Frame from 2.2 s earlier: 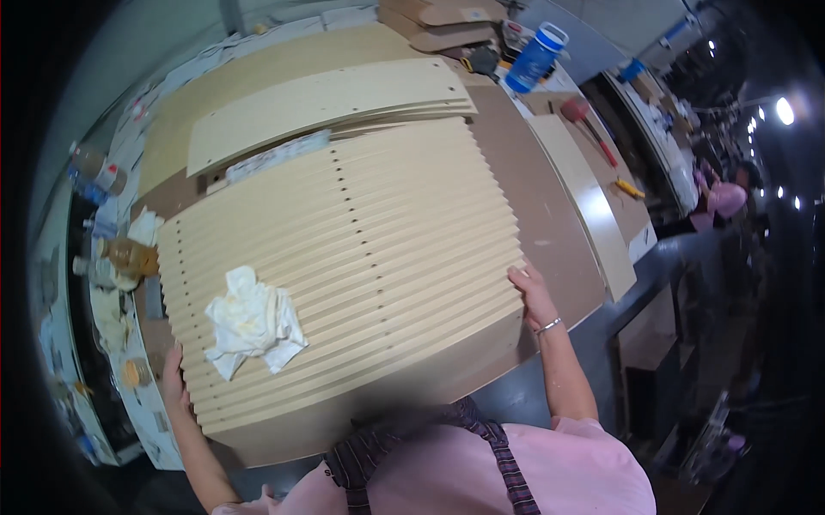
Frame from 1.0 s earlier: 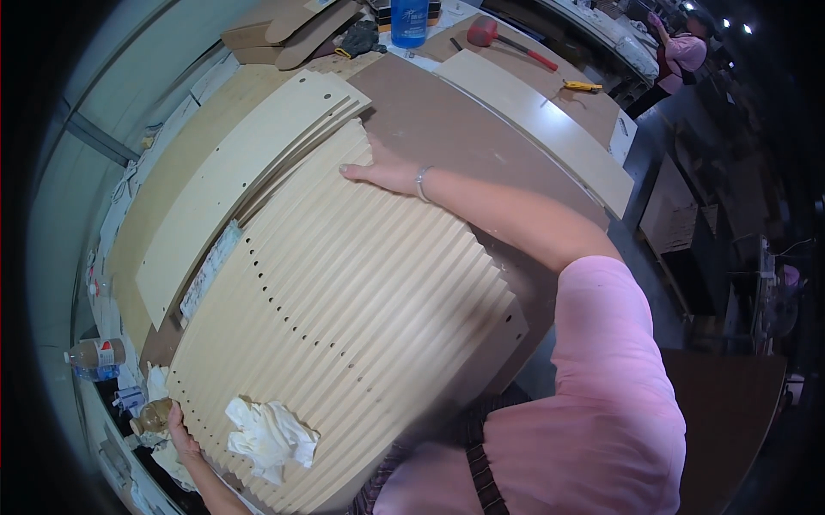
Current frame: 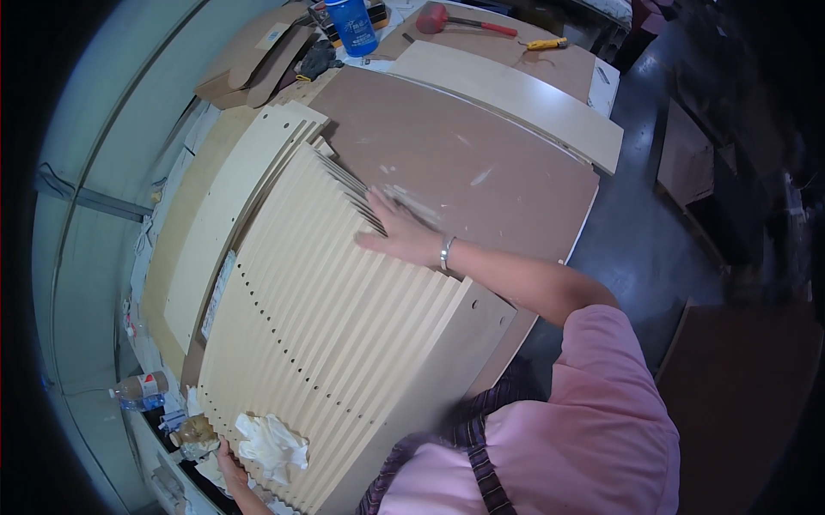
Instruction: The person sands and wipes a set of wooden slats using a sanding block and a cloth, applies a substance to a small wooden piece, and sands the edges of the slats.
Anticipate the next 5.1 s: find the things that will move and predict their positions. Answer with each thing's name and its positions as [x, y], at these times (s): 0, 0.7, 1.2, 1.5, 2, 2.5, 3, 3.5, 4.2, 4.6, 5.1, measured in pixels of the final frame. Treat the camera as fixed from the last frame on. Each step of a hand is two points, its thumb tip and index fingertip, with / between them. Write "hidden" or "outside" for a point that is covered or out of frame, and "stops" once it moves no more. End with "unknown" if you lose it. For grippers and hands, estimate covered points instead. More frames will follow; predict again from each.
stack of light wooden slats: [329, 335] [331, 334] [323, 340] [322, 322] [323, 333] [329, 317] [315, 317] [316, 317] [321, 330] [319, 334] [312, 333]
left hand: [220, 433]/[231, 432] [232, 459]/[245, 454] [250, 473]/[261, 463] [227, 433]/[233, 433] [213, 423]/[227, 417] [212, 404]/[224, 403] [206, 390]/[218, 393] [208, 397]/[217, 414] [211, 429]/[224, 436] [228, 437]/[237, 445] [245, 478]/[253, 474]
right hand: [359, 234]/[381, 190] [448, 243]/[430, 235] [421, 299]/[428, 259] unknown

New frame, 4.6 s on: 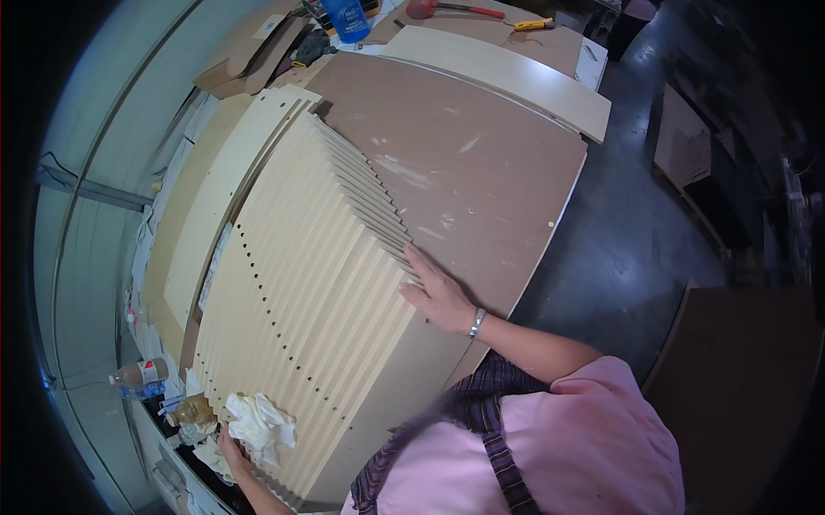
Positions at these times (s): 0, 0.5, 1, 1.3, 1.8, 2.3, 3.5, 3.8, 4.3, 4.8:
stack of light wooden slats: [309, 309] [305, 310] [316, 314] [302, 324] [297, 331] [254, 506] outside outside stops
left hand: [223, 422]/[232, 430] [241, 464]/[249, 462] [248, 453]/[257, 458] [248, 454]/[258, 460] [255, 453]/[261, 458] [267, 468]/[270, 460] [210, 453]/[203, 442] [214, 473]/[194, 452] outside [253, 492]/[230, 476]
right hand: [399, 288]/[412, 247] [404, 321]/[427, 258] [379, 281]/[401, 219] [369, 284]/[389, 226] [370, 279]/[386, 226] [389, 257]/[392, 228] [382, 233]/[383, 209] [383, 243]/[390, 211] [399, 247]/[410, 221] [376, 258]/[383, 245]

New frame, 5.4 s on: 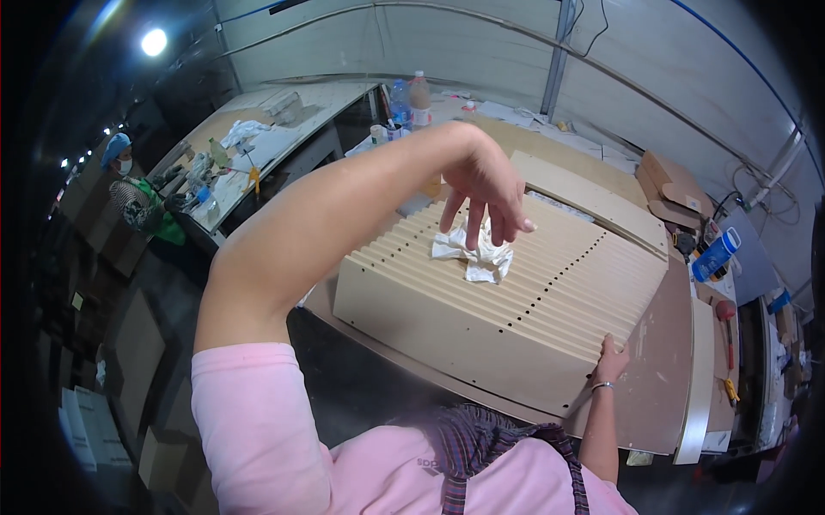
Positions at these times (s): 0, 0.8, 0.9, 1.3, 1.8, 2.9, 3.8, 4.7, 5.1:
small gray and tan sanding block: [314, 258] [314, 258] [314, 258] [314, 258] [314, 258] [314, 258] [329, 236] [371, 218] [365, 216]
left hand: [531, 234]/[502, 239] [566, 324]/[544, 293] [564, 330]/[546, 298] [577, 332]/[560, 300] [599, 332]/[578, 302] [314, 274]/[314, 265] [325, 240]/[328, 239] [320, 237]/[317, 235] [317, 236]/[314, 237]
right hand: [609, 334]/[616, 335] [614, 331]/[617, 330] [613, 330]/[616, 328] [620, 334]/[624, 333] [615, 329]/[619, 328] [588, 325]/[604, 310] [367, 241]/[368, 234] [375, 218]/[372, 219] [368, 218]/[366, 218]

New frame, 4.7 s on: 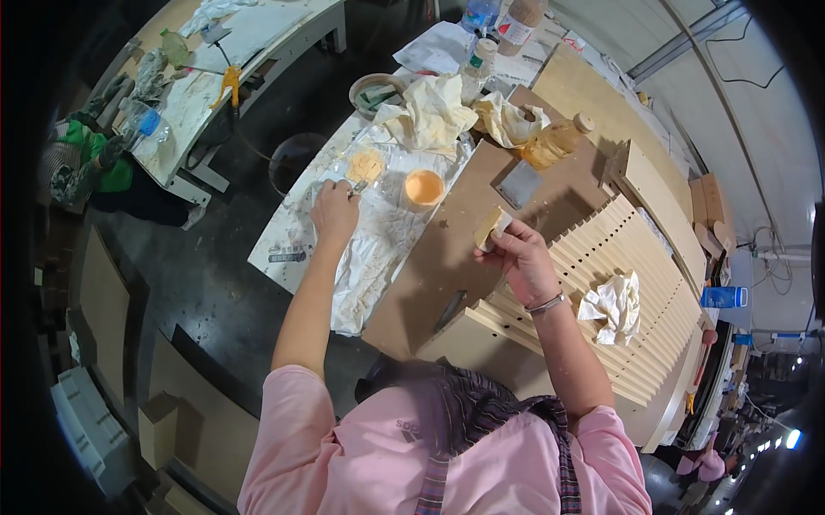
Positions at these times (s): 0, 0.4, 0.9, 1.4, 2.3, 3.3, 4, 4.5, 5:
small gray and tan sanding block: [491, 229] [485, 227] [482, 221] [472, 211] [452, 192] [454, 196] [444, 199] [453, 203] [564, 267]
small metal putty spatula: [357, 187] [351, 181] [410, 189] [419, 189] [408, 189] [401, 182] [412, 187] [405, 186] [406, 192]
left hand: [354, 197]/[348, 193] [347, 193]/[342, 195] [389, 185]/[391, 181] [407, 183]/[409, 178] [393, 195]/[393, 193] [388, 183]/[386, 183] [401, 198]/[404, 198] [392, 194]/[395, 195] [395, 203]/[388, 189]
right hand: [498, 231]/[488, 225] [489, 231]/[480, 225] [485, 229]/[477, 220] [479, 215]/[477, 215] [466, 195]/[455, 198] [472, 200]/[460, 202] [463, 201]/[449, 202] [468, 206]/[454, 207] [570, 270]/[556, 262]

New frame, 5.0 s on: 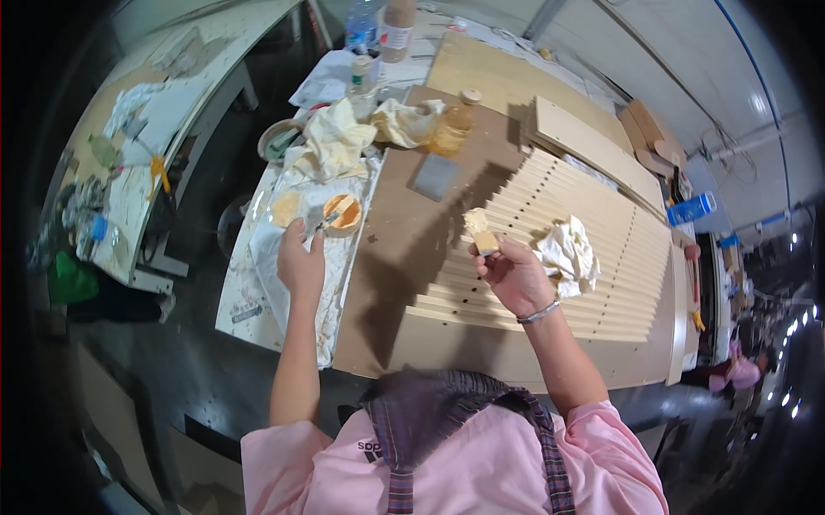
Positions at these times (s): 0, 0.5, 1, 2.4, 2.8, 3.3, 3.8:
small gray and tan sanding block: [482, 236] [582, 328] [641, 356] [642, 329] [640, 333] [642, 316] [649, 299]
left hand: [321, 234]/[311, 224] [475, 282]/[487, 252] [542, 341]/[564, 318] [592, 320]/[595, 304] stops
right hand: [497, 237]/[481, 235] [594, 335]/[582, 324] [644, 362]/[641, 352] [638, 336]/[647, 326] [637, 338]/[645, 327] [639, 324]/[647, 314] [646, 308]/[653, 299]

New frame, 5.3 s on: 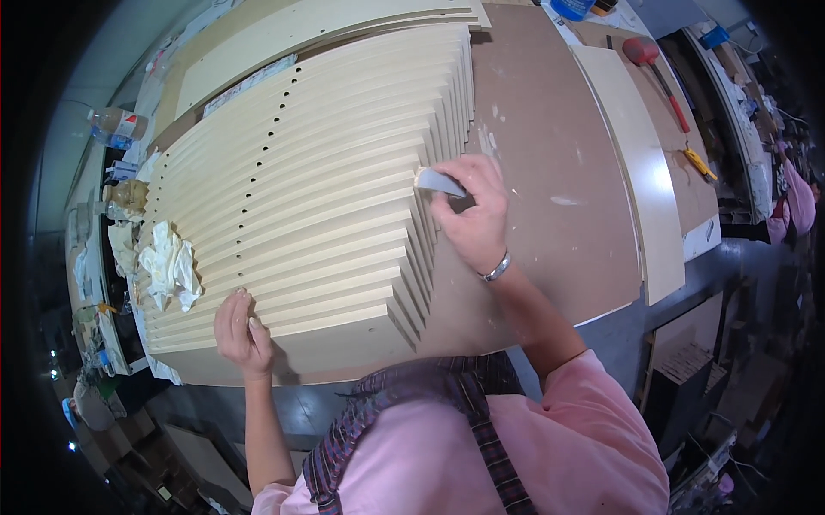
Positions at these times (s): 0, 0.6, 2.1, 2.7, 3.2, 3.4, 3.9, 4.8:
small gray and tan sanding block: [440, 182] [449, 161] [451, 135] [449, 138] [459, 134] [446, 122] [459, 136] [455, 129]
right hand: [446, 192]/[443, 169] [453, 173]/[452, 151] [457, 147]/[455, 127] [461, 145]/[455, 125] [463, 139]/[458, 122] [457, 130]/[450, 111] [466, 140]/[458, 123] [463, 138]/[458, 121]

